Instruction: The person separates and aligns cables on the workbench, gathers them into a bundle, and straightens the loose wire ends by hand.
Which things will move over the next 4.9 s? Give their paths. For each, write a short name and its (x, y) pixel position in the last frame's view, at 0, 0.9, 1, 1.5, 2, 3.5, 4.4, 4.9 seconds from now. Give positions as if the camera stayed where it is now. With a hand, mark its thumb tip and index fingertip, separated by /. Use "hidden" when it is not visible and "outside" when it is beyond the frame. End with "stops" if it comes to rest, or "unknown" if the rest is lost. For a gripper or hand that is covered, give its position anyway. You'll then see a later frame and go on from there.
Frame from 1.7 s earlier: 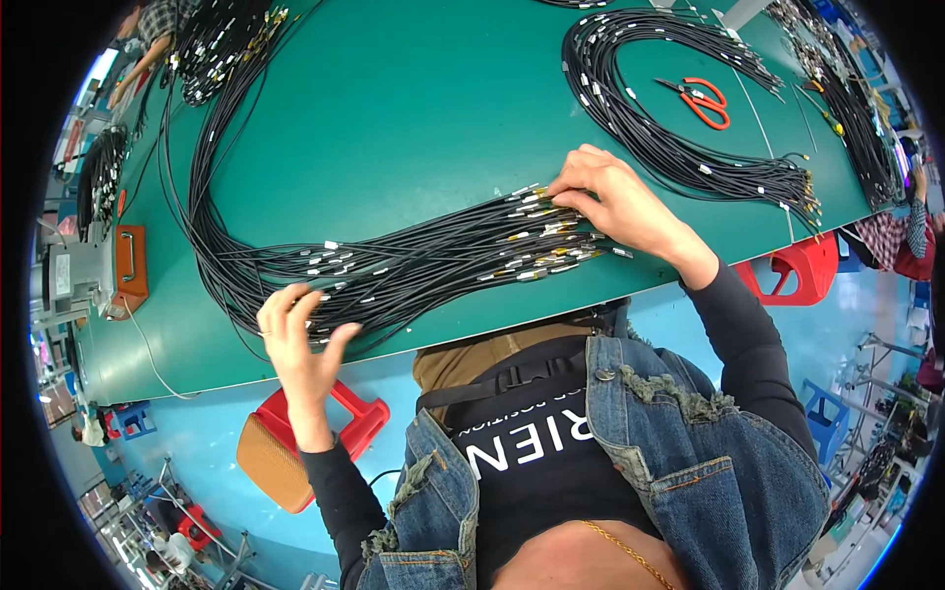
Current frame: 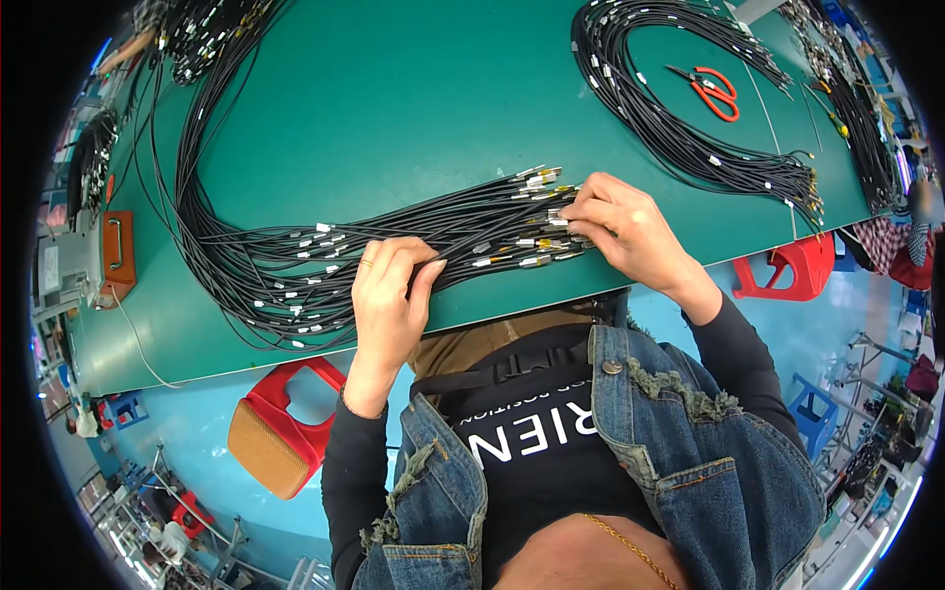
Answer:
right hand: (576, 229)/(569, 216) (502, 253)/(505, 244) (506, 250)/(512, 242) (516, 243)/(520, 236) (506, 266)/(503, 255) (515, 280)/(507, 272) (487, 266)/(489, 261) (551, 254)/(554, 242)

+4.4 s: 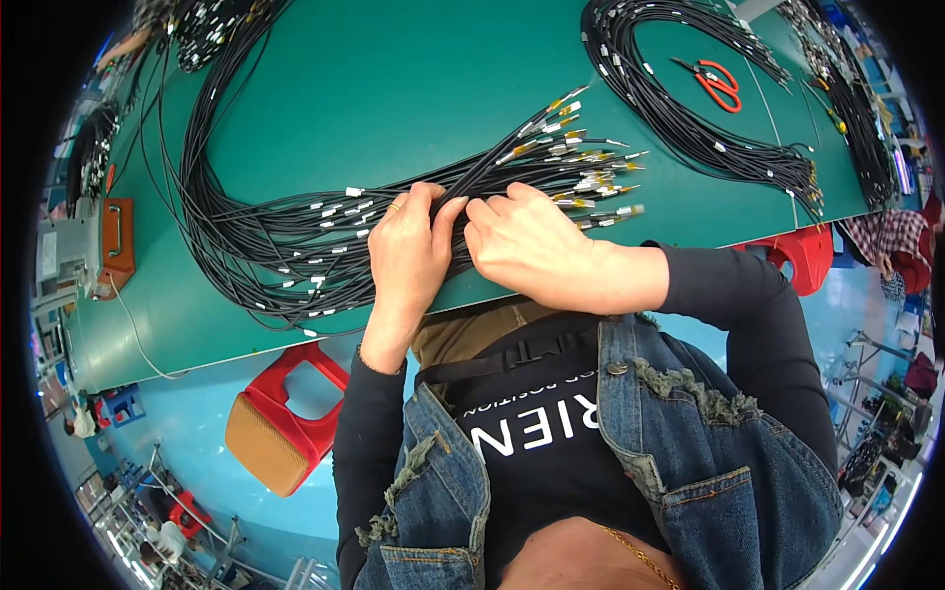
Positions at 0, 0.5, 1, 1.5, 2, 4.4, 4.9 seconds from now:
bundle of black cables with metal connectors: (322, 245) (328, 242) (327, 241) (341, 234) (334, 231) hidden hidden
left hand: (457, 198)/(437, 196) (458, 200)/(438, 198) (466, 228)/(442, 214) (495, 253)/(482, 167) (476, 244)/(474, 196) unknown
right hand: (501, 242)/(504, 237) (566, 230)/(570, 218) (569, 213)/(575, 204) (644, 157)/(639, 155) (638, 182)/(623, 164) unknown

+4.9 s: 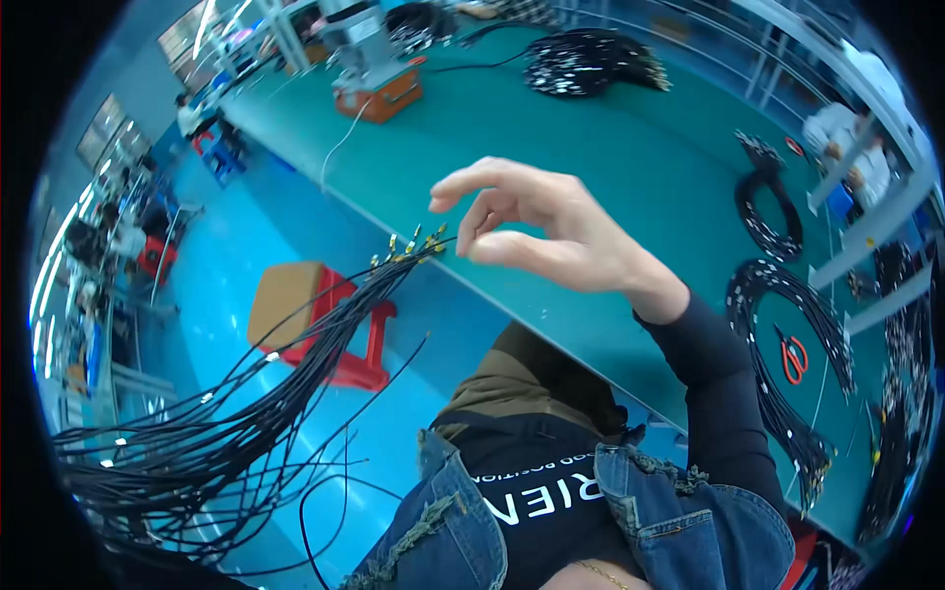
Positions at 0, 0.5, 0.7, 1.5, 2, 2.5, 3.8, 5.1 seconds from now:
bundle of black cables with metal connectors: hidden (184, 330) (243, 288) (293, 251) (281, 280) (284, 278) (310, 266) (306, 266)
right hand: (473, 263)/(439, 194) (327, 332)/(323, 317) (272, 335)/(268, 309) (356, 257)/(359, 243) (334, 228)/(337, 219) (359, 247)/(351, 236) (325, 274)/(319, 272) (332, 244)/(331, 245)

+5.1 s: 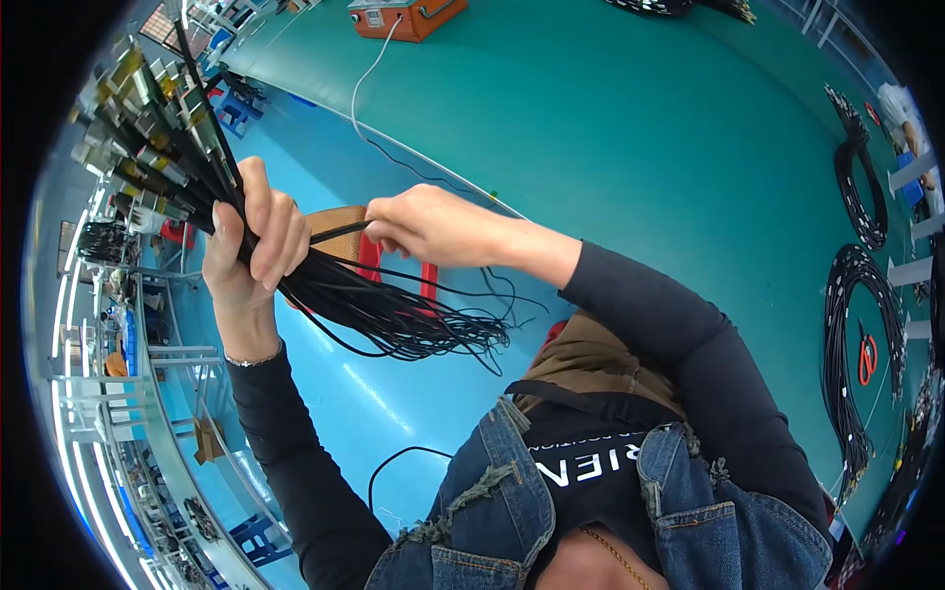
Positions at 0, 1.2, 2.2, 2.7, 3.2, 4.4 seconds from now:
bundle of black cables with metal connectors: (343, 292) (293, 302) (279, 353) (245, 321) (281, 228) (290, 228)
left hand: (208, 218)/(251, 228) (65, 246)/(113, 242) (88, 241)/(110, 258) unknown
right hand: (374, 233)/(371, 230) (374, 242)/(362, 243) (404, 238)/(404, 253) (465, 273)/(465, 274) (408, 272)/(402, 258) (439, 257)/(437, 245)

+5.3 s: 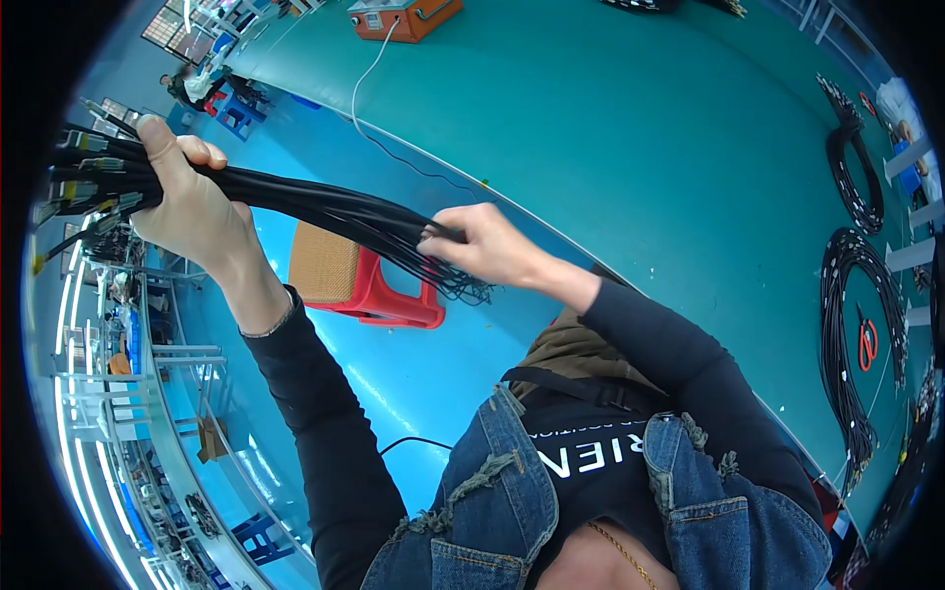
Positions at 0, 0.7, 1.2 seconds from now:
bundle of black cables with metal connectors: (317, 204) (306, 227) (323, 218)
left hand: (160, 120)/(182, 133) (105, 180)/(129, 195) (143, 156)/(167, 172)
right hand: (428, 246)/(434, 243) (473, 287)/(479, 286) (426, 232)/(433, 253)

